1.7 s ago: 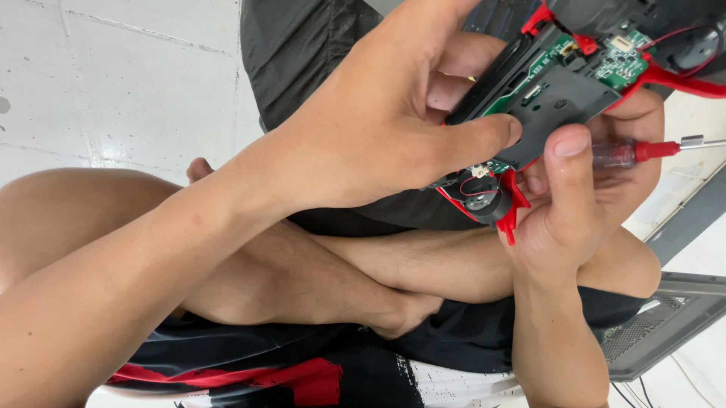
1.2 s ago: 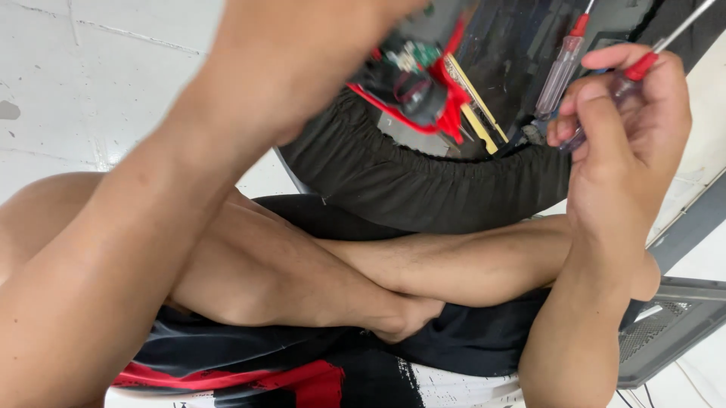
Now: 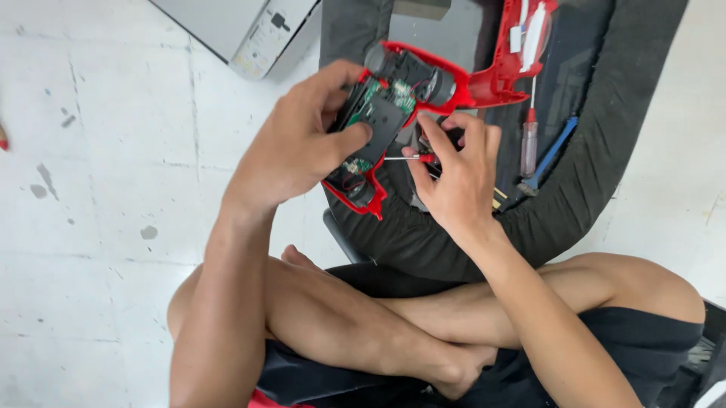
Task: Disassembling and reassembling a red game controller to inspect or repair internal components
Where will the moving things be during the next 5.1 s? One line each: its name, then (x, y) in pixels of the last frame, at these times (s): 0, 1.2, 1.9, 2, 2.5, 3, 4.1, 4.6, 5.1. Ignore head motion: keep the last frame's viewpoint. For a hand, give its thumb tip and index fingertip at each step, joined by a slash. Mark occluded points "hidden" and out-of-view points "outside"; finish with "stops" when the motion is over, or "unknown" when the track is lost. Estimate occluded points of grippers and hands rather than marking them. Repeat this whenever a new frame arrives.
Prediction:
opened red game controller with exposed circuit board: (380, 122) (415, 242) (453, 229) (472, 240) (465, 248) (469, 268) (467, 275) (474, 285) (473, 284)
screwdriver with red and translucent handle: (427, 158) (585, 301) (567, 333) (555, 323) (616, 324) (550, 285) (523, 272) stops
gray battery pack with wire connector: hidden (527, 296) (526, 340) (516, 331) (558, 325) (501, 292) (479, 281) stops
left hand: (360, 130)/(378, 102) (413, 250)/(415, 206) (454, 241)/(456, 196) (470, 252)/(475, 208) (457, 257)/(458, 222) (464, 277)/(466, 242) (458, 272)/(460, 247) (465, 282)/(470, 257) (461, 280)/(468, 253)
right hand: (413, 144)/(420, 118) (557, 300)/(558, 273) (537, 341)/(543, 321) (525, 333)/(535, 309) (577, 329)/(589, 304) (515, 296)/(529, 272) (496, 280)/(501, 266) stops

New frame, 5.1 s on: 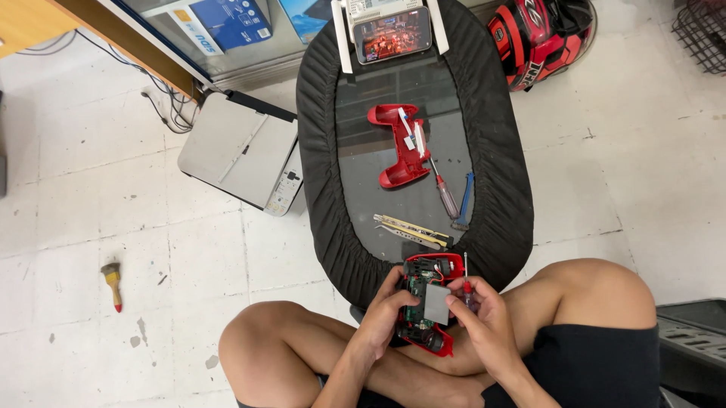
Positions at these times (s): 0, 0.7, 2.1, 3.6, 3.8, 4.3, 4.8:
opened red game controller with exposed circuit board: (428, 303) (430, 295) (432, 294) (433, 296) (435, 293) stops
screwdriver with red and translucent handle: (467, 287) (466, 287) (471, 289) (484, 299) (486, 296) (483, 296) (481, 301)
left hand: (416, 301)/(418, 280) (418, 303)/(423, 273) (425, 309)/(427, 266) (429, 307)/(425, 257) (435, 306)/(430, 271) (430, 299)/(423, 276) (424, 299)/(420, 274)

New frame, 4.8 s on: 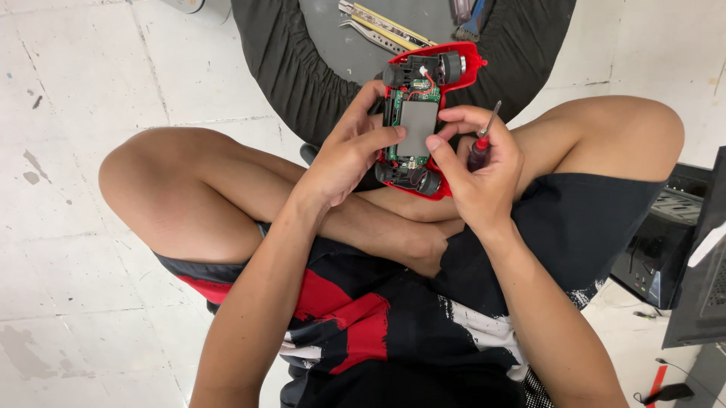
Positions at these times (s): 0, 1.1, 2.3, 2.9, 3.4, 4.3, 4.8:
opened red game controller with exposed circuit board: (420, 121) (422, 119) (415, 138) (410, 129) (412, 128) (408, 116) (409, 118)
screwdriver with red and translucent handle: (482, 143) (464, 143) (440, 161) (449, 155) (445, 143) hidden hidden
gray battery pack with wire connector: (417, 128) (427, 129) (418, 136) (410, 129) (412, 134) (405, 119) (406, 122)
left hand: (407, 136)/(406, 99) (419, 137)/(413, 90) (403, 127)/(412, 102) (395, 123)/(402, 98) (397, 127)/(403, 103) (401, 115)/(411, 87) (408, 123)/(410, 85)
right hand: (430, 136)/(446, 114) (413, 148)/(445, 106) (436, 144)/(415, 135) (415, 146)/(429, 112) (404, 153)/(427, 105) unknown

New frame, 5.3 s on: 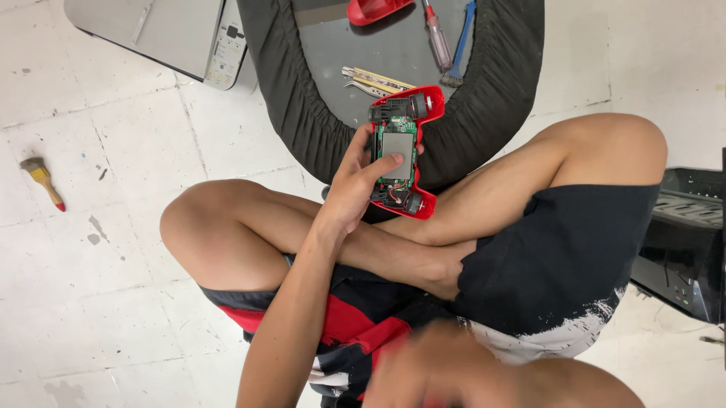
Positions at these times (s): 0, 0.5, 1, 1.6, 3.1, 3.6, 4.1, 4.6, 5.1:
screwdriver with red and translucent handle: hidden (474, 176) (471, 177) (430, 199) (449, 174) (436, 192) (434, 197) (435, 185) (434, 187)
left hand: (403, 156)/(397, 133) (416, 157)/(404, 125) (419, 161)/(407, 124) (407, 157)/(393, 120) (397, 161)/(394, 138) (397, 162)/(395, 139) stops
right hand: outside (435, 172)/(437, 166) (431, 172)/(434, 166) (411, 195)/(409, 190) (417, 188)/(416, 181) (417, 193)/(401, 196) (415, 194)/(403, 194) (414, 187)/(412, 185) (416, 186)/(412, 184)

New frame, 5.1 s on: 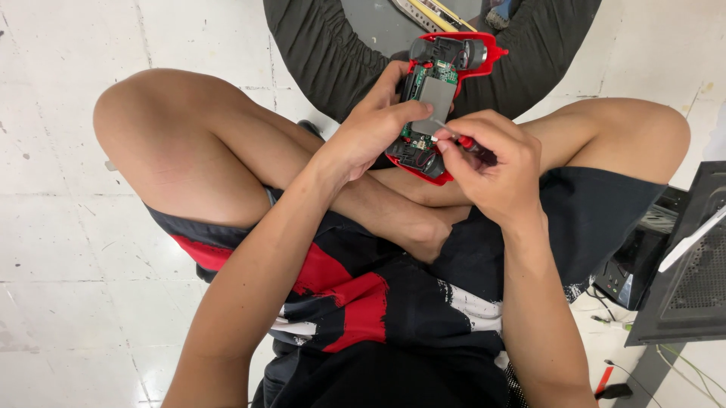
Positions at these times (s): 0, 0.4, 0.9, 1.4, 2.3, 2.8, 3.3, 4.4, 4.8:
opened red game controller with exposed circuit board: (434, 104) (434, 112) (432, 116) (432, 116) (433, 113) (433, 111) (430, 116) (431, 88) (427, 85)
screwdriver with red and translucent handle: (465, 142) (443, 152) (436, 156) (423, 160) (443, 149) (451, 151) (443, 155) (486, 121) (483, 126)
gray battery pack with wire connector: (433, 105) (434, 111) (433, 113) (433, 111) (436, 110) (438, 108) (435, 110) (435, 93) (433, 88)
left hand: (430, 108)/(430, 80) (430, 115)/(433, 88) (428, 118)/(430, 94) (424, 123)/(428, 99) (429, 117)/(430, 92) (437, 112)/(427, 92) (430, 112)/(423, 98) (434, 103)/(417, 59) (431, 103)/(405, 63)
right hand: (444, 137)/(442, 133) (436, 150)/(428, 150) (433, 152)/(419, 152) (439, 149)/(420, 155) (431, 143)/(423, 147) (439, 142)/(430, 147) (434, 144)/(421, 149) (466, 126)/(462, 127) (457, 125)/(459, 127)

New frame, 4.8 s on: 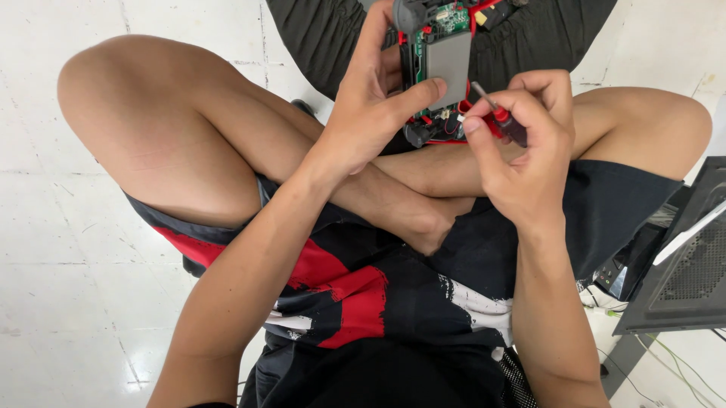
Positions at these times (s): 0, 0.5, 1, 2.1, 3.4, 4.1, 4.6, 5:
opened red game controller with exposed circuit board: (442, 66) (441, 61) (443, 63) (439, 67) (438, 68) (435, 69) (431, 75) (429, 76)
screwdriver with red and translucent handle: (500, 114) (496, 113) (492, 108) (488, 105) (487, 102) (494, 109) (475, 119) (483, 115)
gray battery pack with wire connector: (448, 69) (451, 66) (453, 67) (452, 68) (449, 67) (445, 67) (436, 76) (431, 77)
left hand: (445, 86)/(419, 39) (451, 90)/(421, 8) (451, 92)/(423, 38) (455, 92)/(421, 40) (452, 88)/(420, 36) (441, 79)/(414, 37) (429, 77)/(422, 21) (432, 75)/(426, 34)
right hand: (471, 112)/(472, 114) (470, 104)/(472, 102) (470, 102)/(480, 101) (467, 104)/(465, 97) (470, 100)/(466, 97) (477, 102)/(475, 104) (460, 114)/(457, 116) (466, 108)/(465, 109)

